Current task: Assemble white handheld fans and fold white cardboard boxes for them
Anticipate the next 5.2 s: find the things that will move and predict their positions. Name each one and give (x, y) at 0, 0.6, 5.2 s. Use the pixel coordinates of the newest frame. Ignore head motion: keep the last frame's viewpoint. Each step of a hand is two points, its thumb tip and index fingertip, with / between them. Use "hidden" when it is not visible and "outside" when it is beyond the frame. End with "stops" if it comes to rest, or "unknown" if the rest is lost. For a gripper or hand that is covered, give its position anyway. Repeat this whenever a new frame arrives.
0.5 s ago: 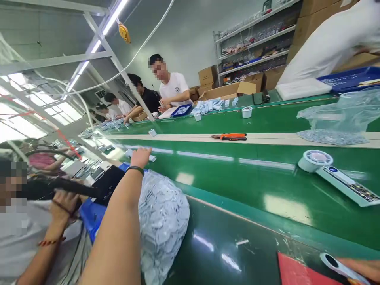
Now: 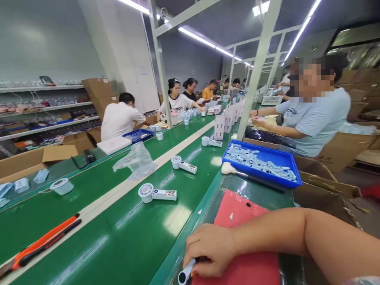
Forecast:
white handheld fan: hidden (201, 263) (146, 195)
fan handle cover with black button: (188, 271) (196, 203) (210, 263)
fan handle cover with black button: (188, 271) (196, 203) hidden
right hand: (190, 276)/(183, 271) (199, 210)/(192, 209) (214, 269)/(203, 270)

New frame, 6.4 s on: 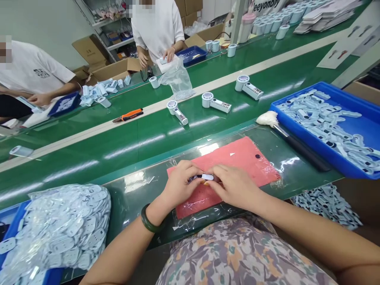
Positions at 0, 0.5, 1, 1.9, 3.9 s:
white handheld fan: (194, 178) (194, 178) (200, 189) (170, 138) (166, 117)
fan handle cover with black button: (206, 177) (205, 177) (207, 185) hidden hidden
left hand: (205, 177)/(205, 177) (205, 177)/(204, 176) (202, 193)/(204, 186) (160, 137)/(168, 136) (213, 170)/(215, 168)
right hand: (209, 178)/(208, 180) (209, 178)/(209, 180) (208, 190)/(199, 181) (220, 183)/(211, 171) (188, 146)/(184, 147)

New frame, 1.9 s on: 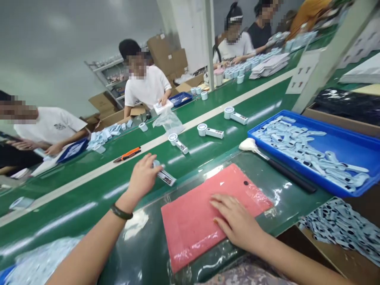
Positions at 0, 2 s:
white handheld fan: (164, 174) (160, 155)
left hand: (155, 175)/(163, 173) (209, 203)/(212, 200)
right hand: (216, 219)/(206, 206) (183, 180)/(180, 181)

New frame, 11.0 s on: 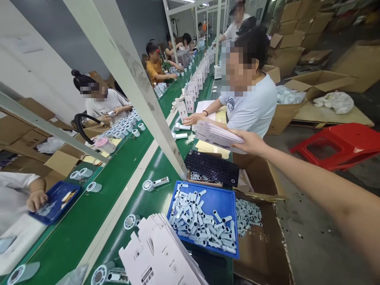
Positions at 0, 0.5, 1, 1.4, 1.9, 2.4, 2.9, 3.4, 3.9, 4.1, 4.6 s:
stack of flat white cardboard boxes: (218, 135) (214, 145) (207, 149) hidden hidden hidden hidden hidden hidden hidden hidden
right hand: (232, 146)/(226, 131) (215, 123)/(215, 122) (209, 155)/(210, 153) outside outside outside unknown

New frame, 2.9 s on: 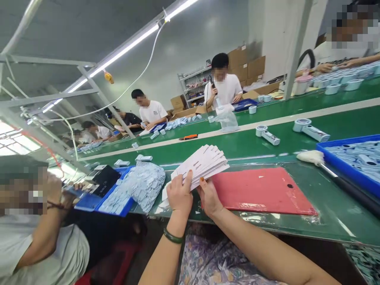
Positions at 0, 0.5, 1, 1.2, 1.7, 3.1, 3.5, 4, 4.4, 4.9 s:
stack of flat white cardboard boxes: (196, 171) (183, 193) (178, 191) (177, 190) (178, 181) stops
white cardboard fan box: hidden hidden hidden hidden (177, 186) (222, 265) (197, 204) (209, 200) (215, 189) (225, 173)
left hand: (185, 186)/(190, 172) (166, 191)/(163, 181) (170, 189)/(168, 182) (172, 199)/(166, 187) (162, 195)/(157, 183) outside/(213, 236) (193, 222)/(189, 184) (203, 219)/(197, 185) (215, 205)/(212, 176) (213, 173)/(208, 164)
right hand: (198, 175)/(198, 166) (187, 182)/(186, 178) (186, 176)/(186, 170) (189, 185)/(188, 179) (177, 194)/(179, 190) (229, 247)/(223, 234) (215, 208)/(209, 188) (218, 195)/(212, 177) (226, 176)/(216, 165) (224, 185)/(220, 153)

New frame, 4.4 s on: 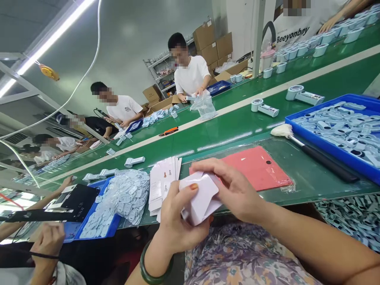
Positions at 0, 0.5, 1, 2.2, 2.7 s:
white cardboard fan box: (199, 198) (208, 174) (211, 170) (201, 139) (231, 99)
left hand: (204, 211)/(194, 186) (195, 177)/(190, 167) (207, 170)/(204, 159) (185, 149)/(189, 148) (192, 172)/(195, 165)
right hand: (208, 183)/(196, 170) (210, 186)/(198, 155) (216, 180)/(203, 156) (216, 158)/(221, 146) (225, 116)/(239, 99)

